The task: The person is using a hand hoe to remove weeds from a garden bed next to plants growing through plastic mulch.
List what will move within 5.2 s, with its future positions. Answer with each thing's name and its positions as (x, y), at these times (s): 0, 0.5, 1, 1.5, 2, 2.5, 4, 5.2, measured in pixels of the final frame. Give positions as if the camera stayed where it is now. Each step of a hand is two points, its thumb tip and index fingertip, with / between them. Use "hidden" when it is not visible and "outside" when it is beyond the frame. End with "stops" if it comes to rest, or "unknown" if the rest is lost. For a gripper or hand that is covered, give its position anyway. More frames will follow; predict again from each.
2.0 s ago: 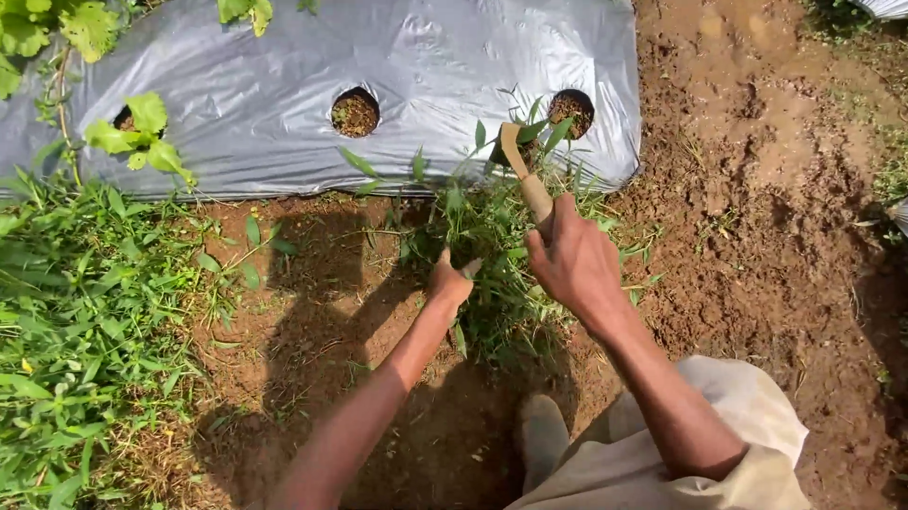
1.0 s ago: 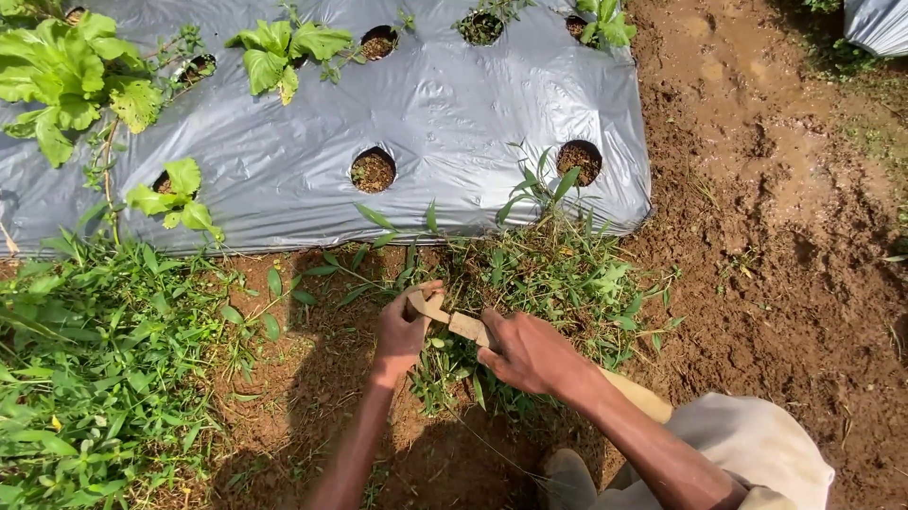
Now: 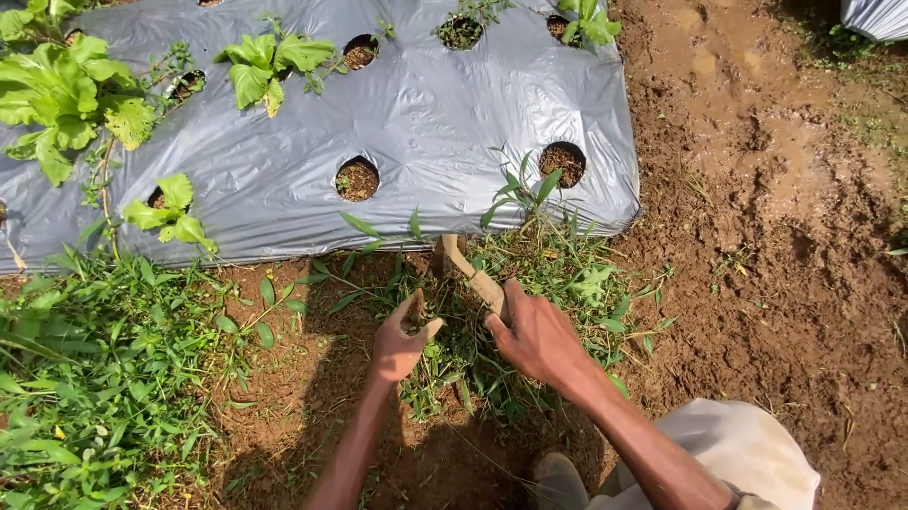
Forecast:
hand hoe with wooden handle: (495, 297) (480, 342) (476, 341) (476, 339) (472, 333) (481, 323) (494, 325) (514, 326)
left hand: (427, 331)/(412, 299) (430, 309)/(436, 292) (430, 301)/(431, 296) (425, 305)/(433, 302) (415, 317)/(421, 318) (419, 332)/(426, 324) (429, 301)/(422, 299) (409, 301)/(421, 292)
right hand: (495, 329)/(504, 303) (495, 368)/(500, 335) (493, 373)/(497, 337) (488, 364)/(487, 341) (481, 367)/(473, 355) (482, 347)/(482, 345) (502, 349)/(501, 338) (498, 320)/(502, 317)

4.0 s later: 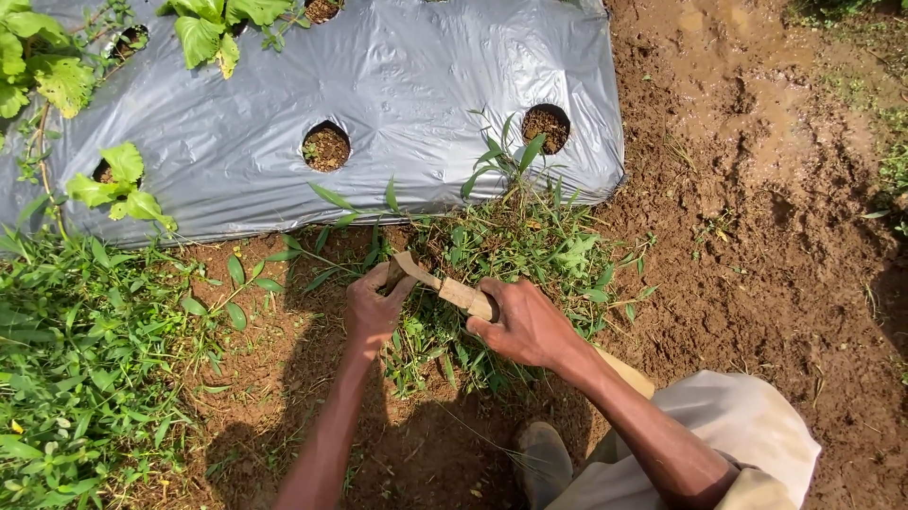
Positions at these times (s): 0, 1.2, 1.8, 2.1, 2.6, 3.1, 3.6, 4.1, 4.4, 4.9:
hand hoe with wooden handle: (475, 303) (496, 303) (492, 326) (498, 322) (454, 366) (327, 426) (275, 481) outside (160, 486) (197, 487)
left hand: (406, 280)/(400, 278) (386, 280)/(398, 270) (385, 311)/(432, 274) (413, 285)/(429, 285) (357, 477)/(356, 442) (273, 496)/(271, 489) (247, 436)/(241, 429) outside outside outside
right hand: (483, 328)/(483, 317) (479, 297)/(484, 294) (479, 309)/(482, 318) (492, 308)/(493, 314) (444, 346)/(445, 353) (306, 434)/(323, 428) (251, 482)/(271, 477) outside (143, 491)/(151, 485) (179, 492)/(186, 491)

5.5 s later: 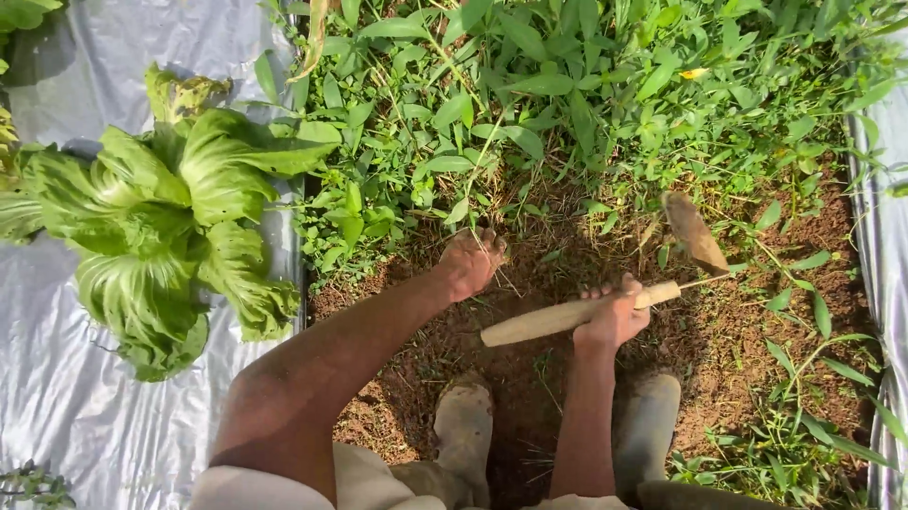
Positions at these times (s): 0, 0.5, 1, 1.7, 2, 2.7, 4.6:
hand hoe with wooden handle: (624, 300) (612, 297) (589, 300) (605, 303) (507, 319) (507, 318) (534, 278)
left hand: (485, 227)/(499, 239) (461, 277)/(458, 259) (461, 228)/(474, 212) (470, 277)/(472, 233) (439, 258)/(454, 206) (438, 279)/(442, 242) (496, 249)/(498, 255)
right hand: (620, 283)/(616, 279) (604, 276)/(605, 281) (578, 281)/(580, 284) (599, 283)/(600, 288) (505, 303)/(500, 304) (498, 303)/(497, 302) (541, 261)/(542, 257)

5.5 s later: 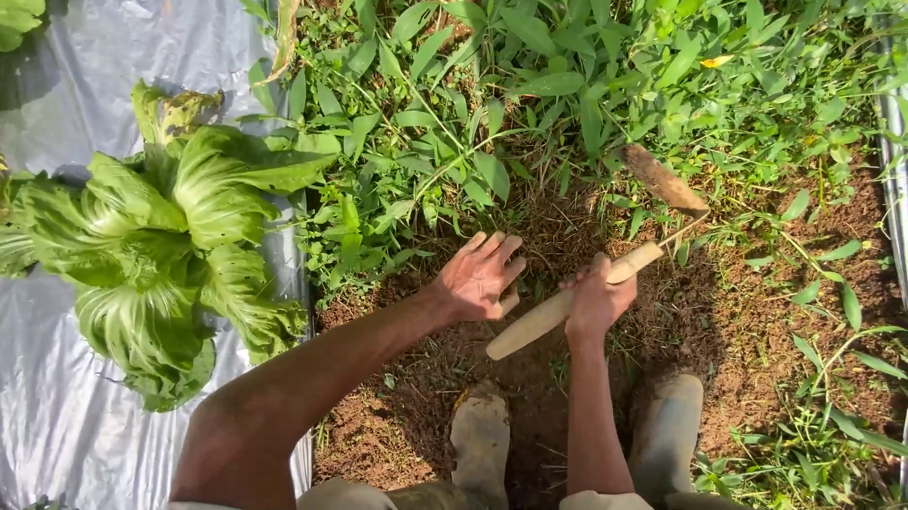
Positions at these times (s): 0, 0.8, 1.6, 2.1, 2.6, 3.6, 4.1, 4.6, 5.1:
hand hoe with wooden handle: (613, 272) (592, 298) (561, 300) (525, 327) (541, 323) (465, 346) (510, 339) (634, 294) (612, 263)
left hand: (473, 256)/(486, 247) (510, 264)/(495, 264) (488, 266)/(493, 266) (441, 244)/(446, 243) (424, 262)/(416, 269) (445, 244)/(458, 244) (464, 220)/(470, 228) (465, 218)/(463, 215) (461, 199)/(473, 204)
right hand: (589, 264)/(591, 262) (580, 291)/(581, 287) (559, 286)/(558, 282) (527, 308)/(527, 306) (530, 308)/(531, 308) (451, 342)/(448, 340) (492, 339)/(490, 343) (615, 272)/(629, 269) (589, 251)/(598, 251)

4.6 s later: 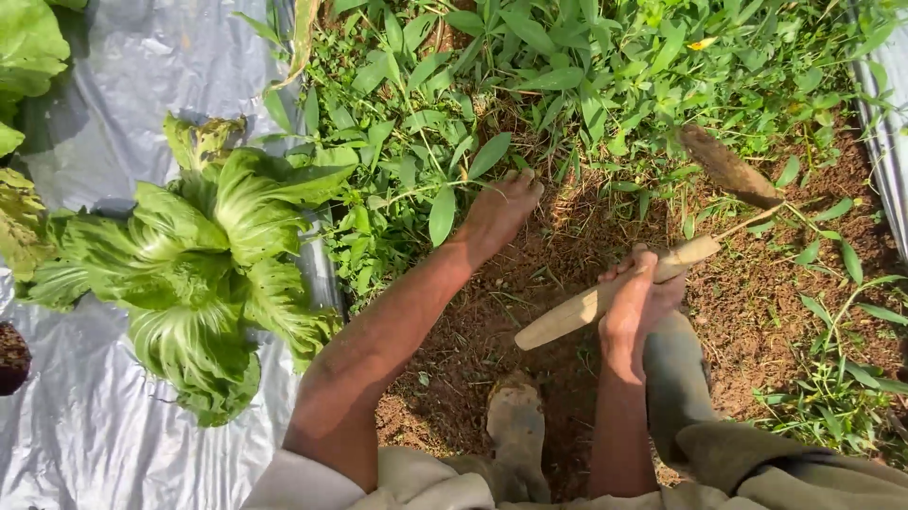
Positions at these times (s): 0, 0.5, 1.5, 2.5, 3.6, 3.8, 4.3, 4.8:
hand hoe with wooden handle: (655, 268) (629, 243) (589, 225) (592, 231) (598, 214) (499, 290) (492, 301) (531, 280)
left hand: (481, 216)/(479, 215) (479, 198)/(490, 202) (428, 216)/(443, 246) (472, 209)/(467, 218) (487, 229)/(474, 244) (475, 232)/(467, 242) (457, 248)/(472, 255) (426, 267)/(442, 265)
right hand: (636, 249)/(647, 246) (607, 234)/(614, 234) (570, 218)/(572, 219) (582, 224)/(570, 221) (579, 215)/(579, 209) (488, 277)/(489, 279) (475, 291)/(478, 296) (524, 266)/(525, 271)

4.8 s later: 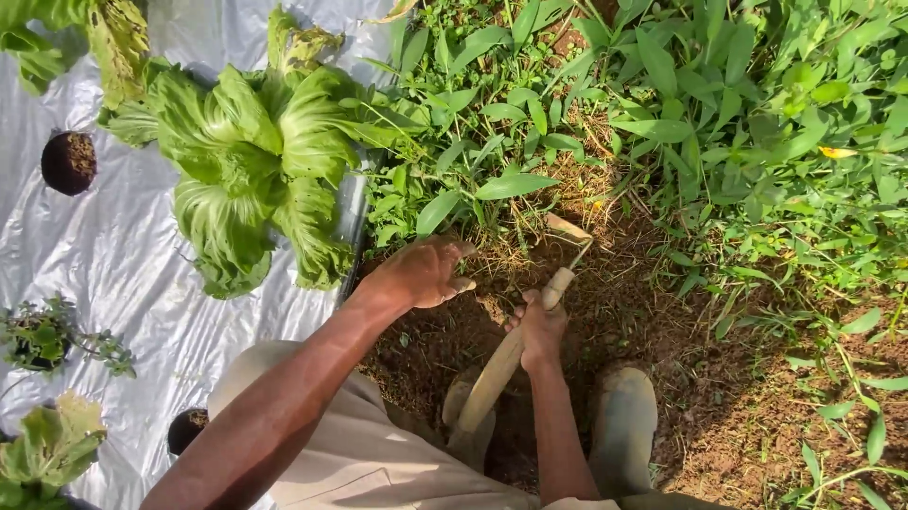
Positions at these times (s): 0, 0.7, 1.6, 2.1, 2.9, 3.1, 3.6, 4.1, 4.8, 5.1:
hand hoe with wooden handle: (539, 307) (512, 338) (554, 345) (505, 342) (538, 273) (590, 255) (566, 262) (512, 290) (520, 277) (534, 268)
left hand: (438, 258)/(455, 263) (507, 254)/(498, 245) (541, 273)/(555, 273) (474, 246)/(481, 235) (449, 204)/(450, 202) (430, 207)/(438, 220) (443, 254)/(445, 263) (438, 266)/(423, 290) (412, 301)/(408, 302) (425, 304)/(417, 310)
right hand: (538, 291)/(537, 296) (498, 328)/(495, 334) (542, 332)/(540, 334) (499, 324)/(499, 328) (524, 261)/(520, 265) (569, 242)/(568, 243) (551, 259)/(550, 256) (499, 287)/(494, 291) (504, 269)/(507, 265) (517, 265)/(520, 260)

